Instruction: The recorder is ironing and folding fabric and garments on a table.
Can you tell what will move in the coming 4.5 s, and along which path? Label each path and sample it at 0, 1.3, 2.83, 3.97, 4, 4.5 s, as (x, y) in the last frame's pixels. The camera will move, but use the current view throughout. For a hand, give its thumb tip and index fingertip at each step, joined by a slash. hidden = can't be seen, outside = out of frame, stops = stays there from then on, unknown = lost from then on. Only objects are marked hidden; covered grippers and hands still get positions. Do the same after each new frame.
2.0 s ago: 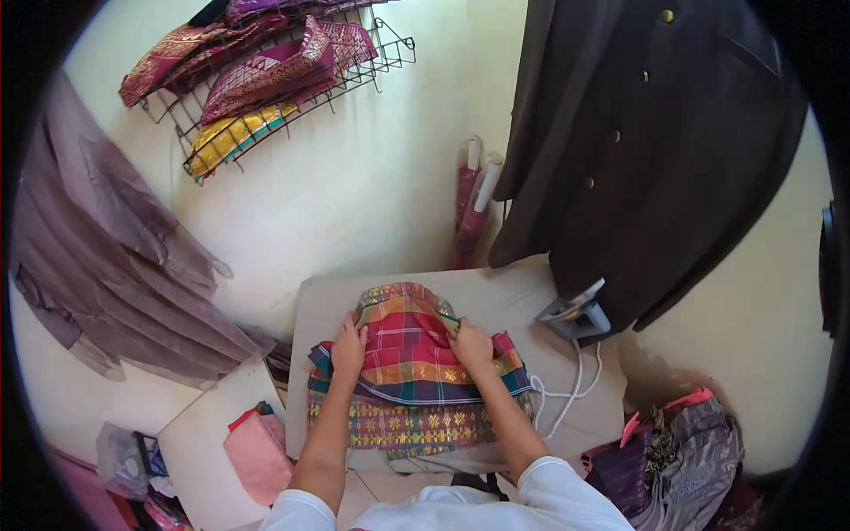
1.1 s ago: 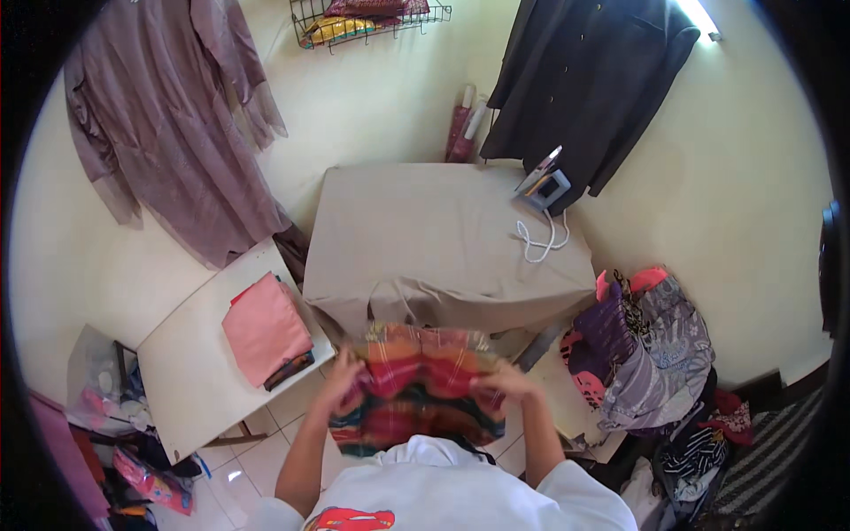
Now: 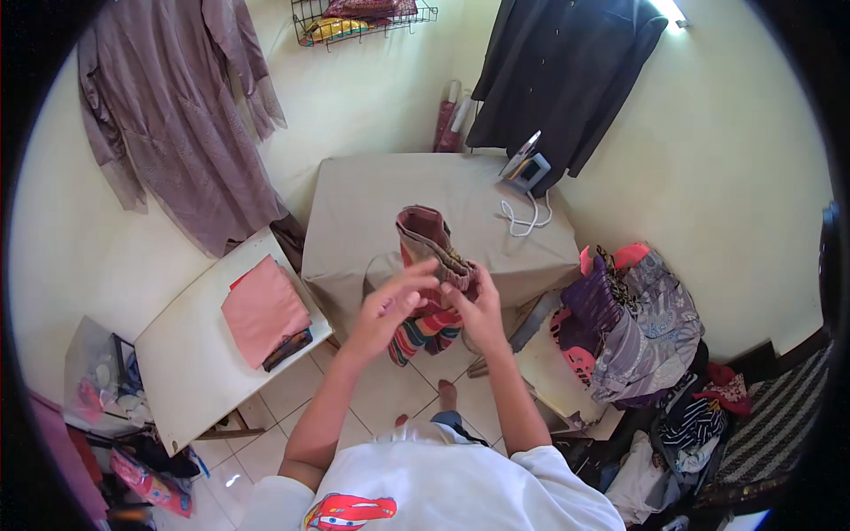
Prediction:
colorful plaid skirt with gold bands: (430, 272) (454, 284) (414, 229) (412, 215) stops
blue-gray clothes iron with white cord: (526, 163) (526, 163) (531, 177) (444, 248) (444, 245) (439, 234)
left hand: (423, 302)/(437, 285) (377, 299)/(372, 291) (439, 202)/(435, 186) (413, 241)/(407, 220) (412, 241)/(406, 220) (399, 238)/(389, 216)
right hand: (447, 287)/(454, 263) (518, 278)/(537, 254) (537, 175)/(550, 180) (447, 239)/(462, 236) (445, 234)/(461, 231) (438, 226)/(453, 224)

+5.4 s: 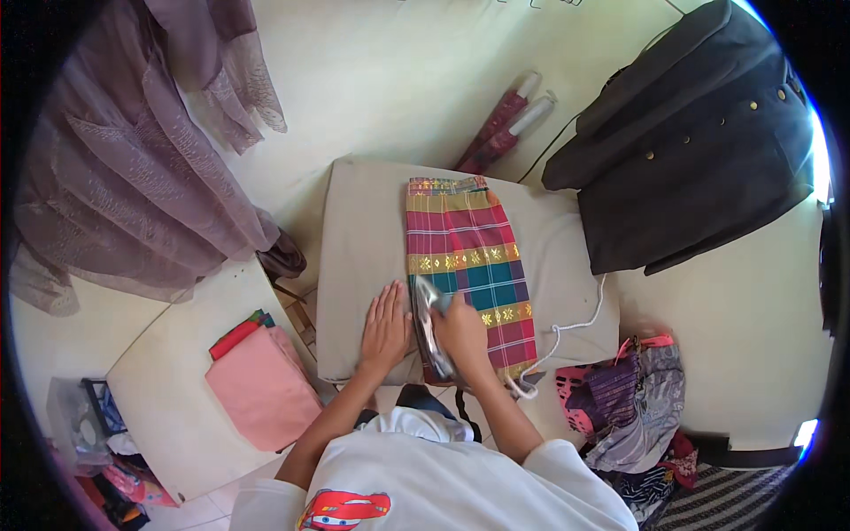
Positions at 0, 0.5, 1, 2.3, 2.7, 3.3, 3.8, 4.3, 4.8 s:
blue-gray clothes iron with white cord: (434, 327) (461, 328) (476, 243) (508, 248) (493, 335) (471, 332) (449, 258) (440, 287) (491, 360)
left hand: (409, 317)/(400, 286) (421, 324)/(422, 295) (436, 322)/(434, 297) (460, 313)/(460, 284) (437, 302)/(423, 277) (413, 305)/(404, 289) (422, 307)/(417, 295) (405, 307)/(405, 296) (445, 328)/(450, 302)
right hand: (433, 307)/(455, 303) (456, 308)/(478, 303) (471, 223)/(490, 217) (496, 229)/(507, 213) (481, 322)/(492, 309) (463, 312)/(472, 293) (441, 229)/(458, 214) (435, 261)/(453, 242) (488, 341)/(505, 326)

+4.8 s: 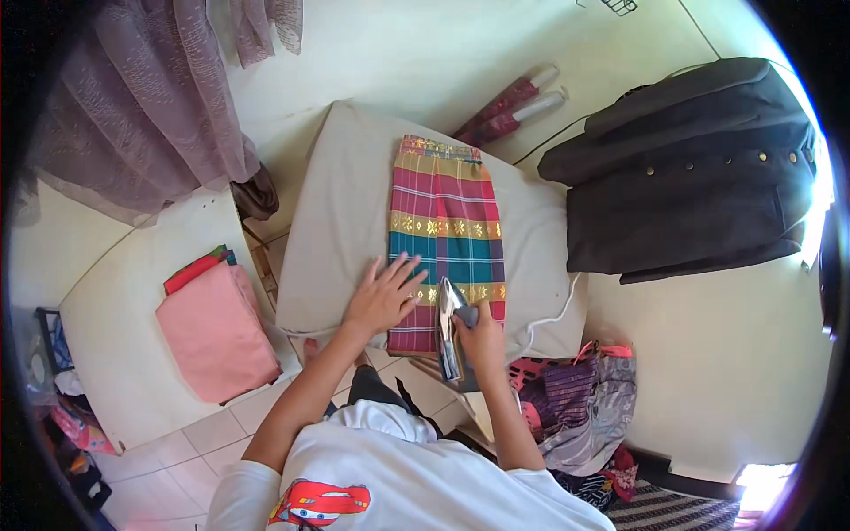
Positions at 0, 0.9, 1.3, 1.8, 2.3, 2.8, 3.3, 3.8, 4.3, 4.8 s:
colorful plaid skirt with gold bands: (445, 247) (445, 247) (445, 247) (437, 253) (468, 310) (434, 421) (523, 506) (447, 240) stops
blue-gray clothes iron with white cord: (456, 333) (488, 254) (504, 269) (540, 271) (540, 271) (540, 271) (540, 271) (540, 271) (540, 271) (540, 287)
left hand: (413, 292)/(423, 265) (428, 277)/(432, 250) (416, 275)/(412, 245) (380, 306)/(370, 294) (412, 333)/(411, 300) (369, 473)/(374, 449) (433, 498)/(414, 479) (422, 125)/(413, 114) (447, 214)/(447, 178) (447, 255)/(437, 215)
right hand: (455, 313)/(475, 301) (486, 231)/(503, 222) (502, 245)/(518, 230) (485, 300)/(504, 289) (508, 341)/(508, 324) (485, 478)/(488, 459) (609, 473)/(633, 445) (511, 176)/(518, 163) (524, 230)/(542, 221) (539, 272)/(551, 283)

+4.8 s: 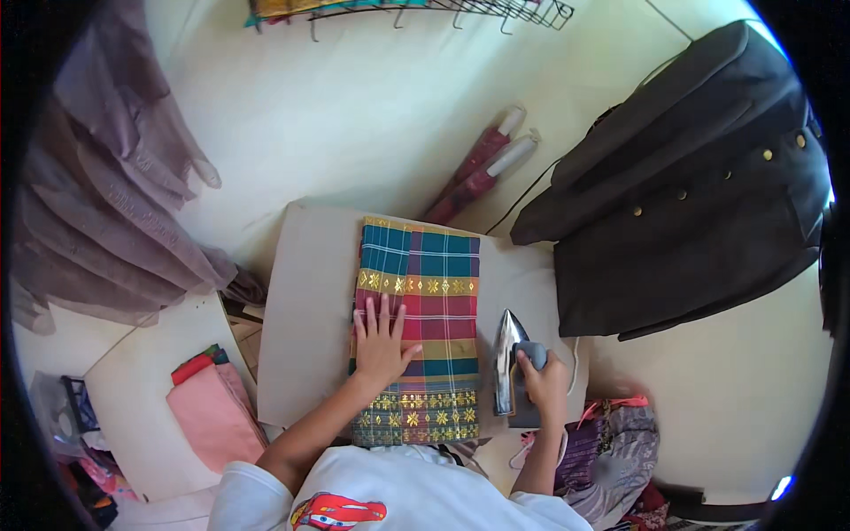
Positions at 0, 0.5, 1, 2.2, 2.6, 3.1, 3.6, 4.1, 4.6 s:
blue-gray clothes iron with white cord: (518, 369) (454, 273) (461, 291) (443, 344) (403, 271) (385, 276) (439, 319) (458, 347) (443, 357)
left hand: (418, 345)/(404, 306) (414, 367)/(412, 334) (410, 368)/(414, 336) (400, 395)/(388, 357) (396, 398)/(379, 363) (395, 398)/(379, 363) (416, 382)/(395, 360) (413, 380)/(403, 342) (425, 398)/(400, 349)
right hand: (517, 353)/(534, 359) (454, 248)/(473, 246) (463, 263)/(482, 263) (437, 317)/(460, 313) (399, 242)/(418, 225) (380, 245)/(396, 231) (440, 293)/(456, 277) (457, 316)/(471, 300) (447, 333)/(462, 316)

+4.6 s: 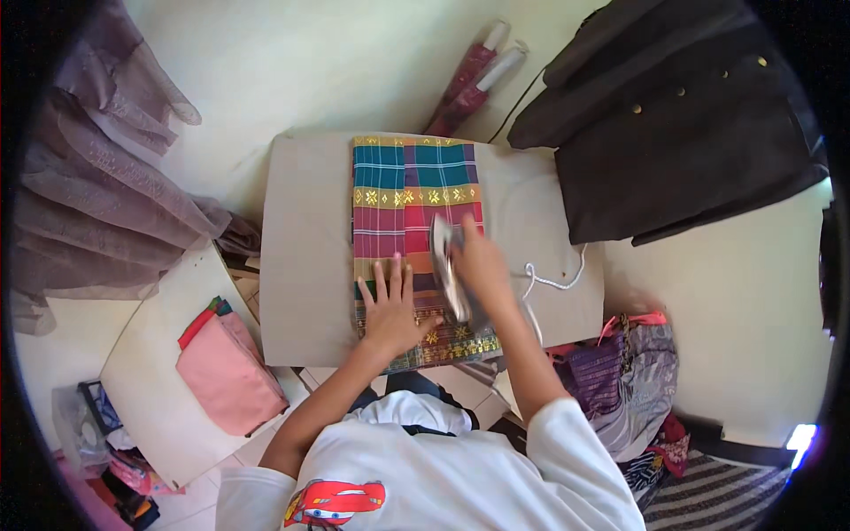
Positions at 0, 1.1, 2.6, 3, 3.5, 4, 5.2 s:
blue-gray clothes iron with white cord: (454, 269) (405, 306) (474, 250) (457, 183) (438, 180) (402, 178) (385, 318)
left hand: (440, 317)/(408, 266) (387, 334)/(367, 294) (445, 294)/(440, 262) unknown
right hand: (456, 243)/(470, 225) (400, 272)/(419, 255) (468, 224)/(483, 206) (452, 158)/(466, 147) (434, 145)/(451, 134) (392, 147)/(411, 135) (385, 273)/(407, 258)

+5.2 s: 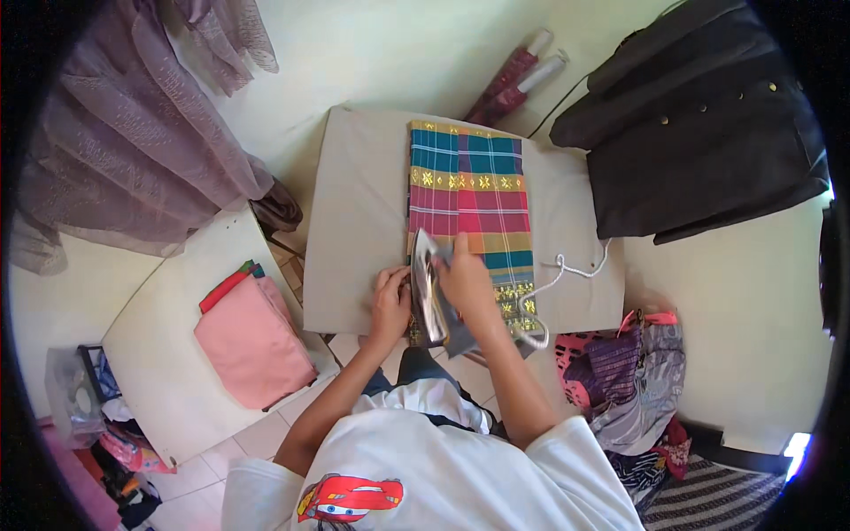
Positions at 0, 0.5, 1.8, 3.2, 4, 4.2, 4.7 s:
blue-gray clothes iron with white cord: (436, 289) (485, 286) (505, 175) (437, 173) (465, 276) (499, 287) (508, 244)
left hand: (407, 285)/(411, 271) (454, 288)/(450, 254) (469, 239)/(447, 201) (435, 257)/(418, 219) (448, 278)/(429, 240) (466, 289)/(464, 252) (472, 274)/(463, 243)
right hand: (440, 245)/(462, 233) (483, 263)/(499, 248) (503, 148)/(517, 139) (432, 142)/(450, 134) (462, 248)/(479, 230) (499, 266)/(517, 251) (509, 220)/(526, 207)

